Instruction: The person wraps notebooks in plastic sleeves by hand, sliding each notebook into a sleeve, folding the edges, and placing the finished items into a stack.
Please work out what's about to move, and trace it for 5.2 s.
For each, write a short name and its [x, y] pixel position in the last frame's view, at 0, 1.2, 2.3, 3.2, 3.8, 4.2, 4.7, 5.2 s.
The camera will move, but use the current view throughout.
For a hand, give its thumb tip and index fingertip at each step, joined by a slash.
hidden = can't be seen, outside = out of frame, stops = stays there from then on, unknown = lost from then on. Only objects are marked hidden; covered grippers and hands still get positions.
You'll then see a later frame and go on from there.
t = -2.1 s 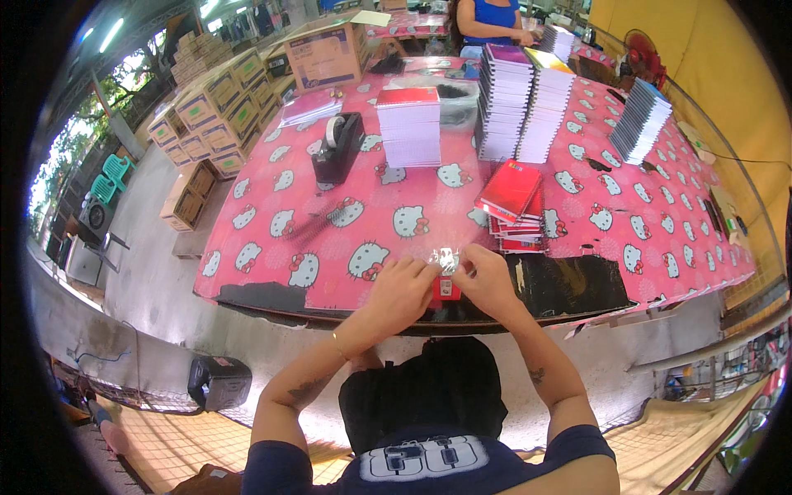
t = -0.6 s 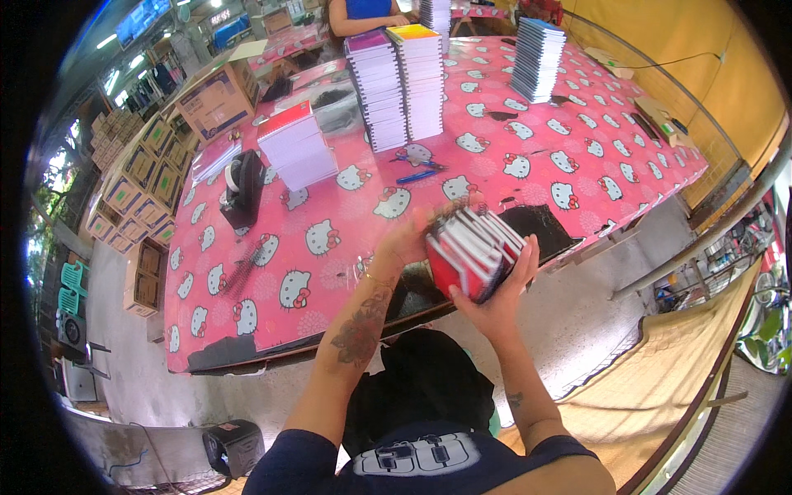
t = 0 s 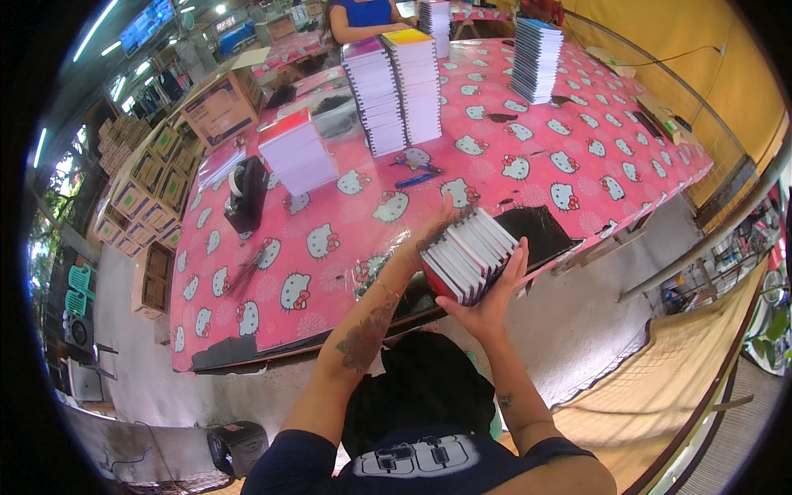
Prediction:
stack of red spiral notebooks: [469, 256] [483, 245] [457, 214] [452, 192] [443, 194] stops
tall stack of unbound red notebooks: [297, 153] [297, 153] [297, 153] [297, 153] [297, 153] [309, 154] [299, 177] [290, 200]
red notebook: [285, 126] [285, 126] [285, 126] [285, 126] [285, 126] [299, 128] [289, 150] [279, 165]
left hand: [450, 197]/[491, 216] [484, 287]/[489, 271] [419, 172]/[450, 180] [446, 173]/[433, 194] [294, 193]/[294, 197] [264, 173]/[290, 166] [265, 197]/[289, 189] [260, 243]/[245, 233]
right hand: [438, 296]/[521, 247] [449, 288]/[517, 250] [462, 205]/[484, 170] [455, 162]/[450, 179] [355, 186]/[358, 164] [334, 181]/[341, 154] [327, 201]/[329, 180] [309, 174]/[297, 148]

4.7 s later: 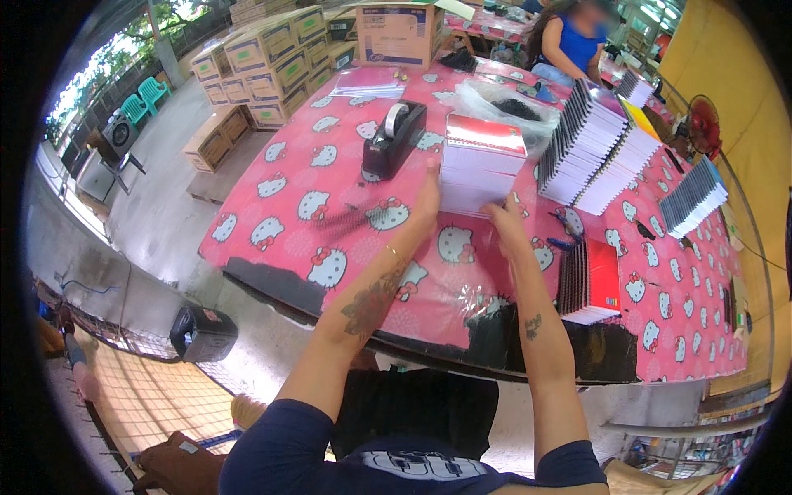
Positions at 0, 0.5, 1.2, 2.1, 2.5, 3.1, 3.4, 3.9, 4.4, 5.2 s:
tall stack of unbound red notebooks: [480, 167] [479, 191] stops
red notebook: [485, 134] [486, 150] [458, 312] [455, 316] [451, 322] [450, 325] stops
black spiral coil: hidden hidden hidden [366, 239] [394, 305] [400, 306] [411, 305] [415, 308] [419, 311] [437, 311]
left hand: [433, 159]/[452, 164] [395, 197]/[384, 176] [430, 295]/[445, 272] [377, 247]/[375, 232] [398, 312]/[402, 299] [409, 312]/[413, 293] [419, 317]/[422, 288] [433, 345]/[415, 301] [423, 317]/[422, 300] [420, 312]/[419, 293]
right hand: [486, 207]/[496, 186] [508, 182]/[518, 151] [475, 304]/[480, 285] [467, 312]/[467, 298] [463, 322]/[464, 307] [464, 323]/[463, 312] [462, 325]/[461, 313] [457, 325]/[454, 312] stops

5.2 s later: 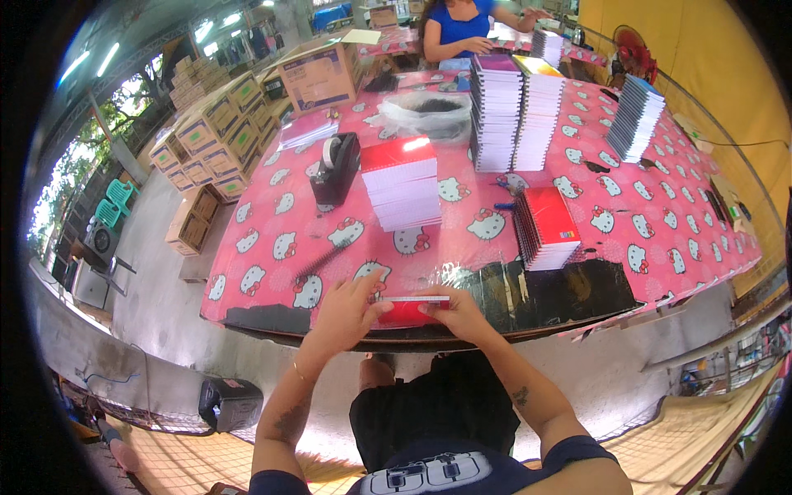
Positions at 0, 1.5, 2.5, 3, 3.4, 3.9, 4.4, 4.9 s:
red notebook: [407, 311] [414, 311] [414, 310] [429, 299] [556, 211] stops
red notebook: [397, 152] [397, 152] [397, 152] [397, 152] [397, 152] [396, 151] [430, 257] [430, 301]
black spiral coil: [396, 298] [417, 303] [421, 296] [491, 248] [535, 216] stops
left hand: [384, 305]/[378, 290] [434, 327]/[412, 283] [416, 305]/[417, 292] [421, 293]/[421, 274] [397, 246]/[400, 230] [388, 175]/[390, 159] [398, 259]/[407, 244] [400, 294]/[381, 263]
right hand: [421, 311]/[414, 297] [420, 315]/[407, 294] [440, 297]/[439, 294] [443, 287]/[455, 257] [563, 207]/[573, 189] [484, 288]/[499, 252] [521, 260]/[551, 222] [440, 302]/[443, 286]

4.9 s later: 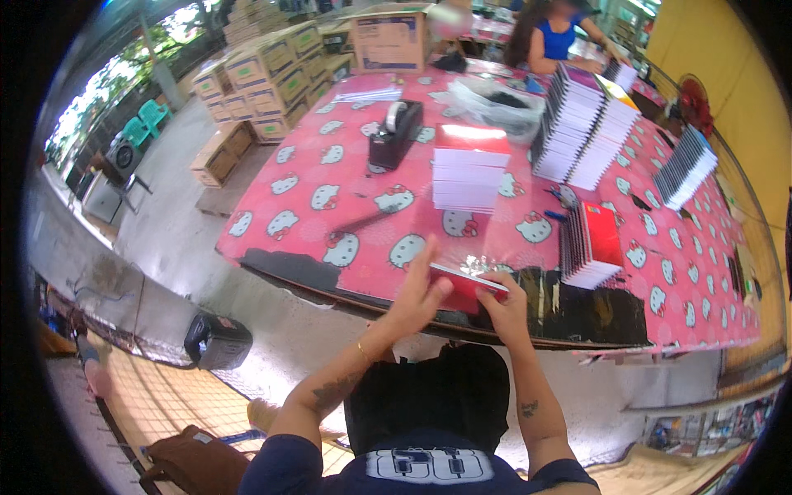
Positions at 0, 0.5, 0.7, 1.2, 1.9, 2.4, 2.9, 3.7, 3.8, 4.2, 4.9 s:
red notebook: [467, 287] [462, 282] [460, 283] [461, 283] [460, 285] [457, 293] stops
black spiral coil: hidden [363, 224] [404, 268] [406, 267] [408, 264] [421, 271] [432, 273] [448, 277] [444, 276] [456, 288] [468, 289]
left hand: [441, 274]/[430, 238] [389, 237]/[390, 227] [409, 274]/[414, 261] [413, 271]/[416, 264] [413, 268]/[415, 259] [429, 280]/[426, 266] [454, 304]/[431, 255] [464, 305]/[449, 256] [464, 336]/[456, 291] [469, 314]/[459, 264] [473, 301]/[466, 267]
right hand: [476, 291]/[483, 276] [474, 287]/[474, 273] [473, 287]/[471, 275] [473, 289]/[470, 276] [474, 288]/[471, 276] [471, 297]/[469, 284] [469, 296]/[468, 281] [462, 294]/[457, 278] [463, 296]/[457, 279] [460, 304]/[452, 284] [455, 300]/[450, 279]

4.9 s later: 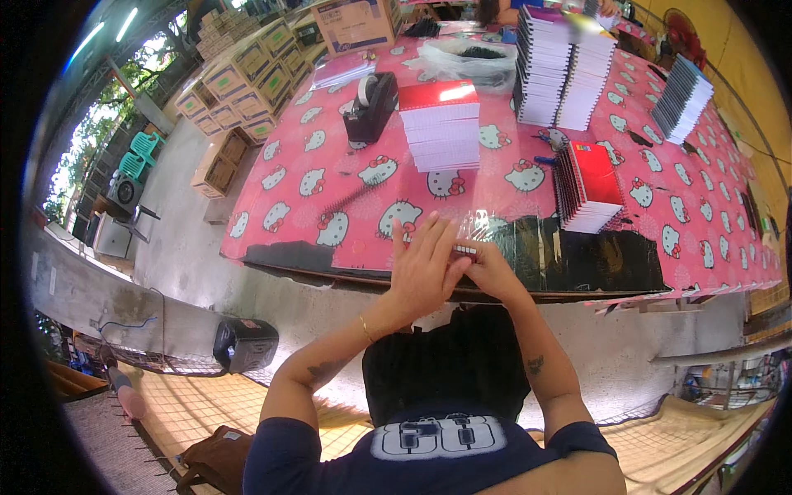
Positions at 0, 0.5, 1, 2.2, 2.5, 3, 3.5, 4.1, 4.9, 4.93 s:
red notebook: [445, 257] [455, 259] [468, 235] [595, 172] stops
red notebook: [438, 94] [438, 94] [438, 94] [445, 168] [473, 251] [460, 244] [458, 245] [454, 260] stops
black spiral coil: [457, 249] [462, 249] [471, 222] [575, 170] stops
black spiral coil: hidden hidden hidden hidden [349, 198] [393, 227] [400, 232] [417, 241] [427, 246] [428, 246]
left hand: [465, 261]/[453, 226] [460, 257]/[461, 246] [461, 231]/[473, 213] [450, 170]/[458, 156] [395, 194]/[391, 178] [394, 220]/[393, 209] [403, 238]/[406, 221] [428, 254]/[418, 218] [439, 265]/[425, 224] [437, 256]/[427, 219]
right hand: [449, 262]/[442, 242] [481, 252]/[476, 244] [521, 228]/[533, 209] [537, 233]/[554, 203] [489, 250]/[498, 228] [471, 250]/[466, 235] [470, 251]/[464, 237] [465, 262]/[460, 247] [463, 255]/[457, 239] [463, 257]/[456, 242]

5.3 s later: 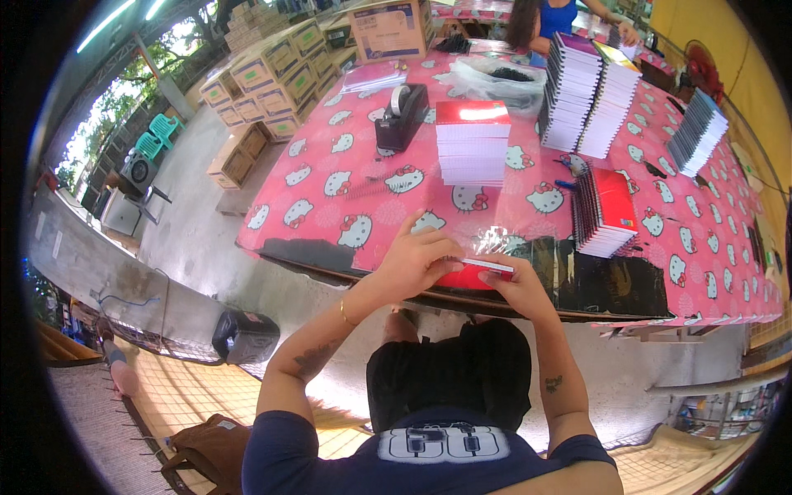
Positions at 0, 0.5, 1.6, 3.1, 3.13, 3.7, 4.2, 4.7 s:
red notebook: [470, 273] [468, 264] [468, 264] [615, 199] stops
red notebook: [473, 113] [473, 113] [473, 113] [473, 113] [473, 113] [492, 128] [491, 259] [485, 257]
black spiral coil: [458, 259] [457, 250] [480, 258] [600, 197] [600, 198] [597, 191] stops
left hand: [453, 272]/[459, 248] [472, 311]/[462, 266] [489, 288]/[487, 243] [469, 129]/[468, 113] [469, 127]/[468, 111] [462, 140]/[468, 124] [459, 223]/[440, 187] [429, 240]/[431, 234]
right hand: [481, 277]/[475, 262] [478, 272]/[471, 253] [476, 275]/[472, 254] [629, 206]/[634, 191] [628, 205]/[634, 190] [576, 227]/[598, 192] [499, 264]/[506, 256] [492, 263]/[489, 250]

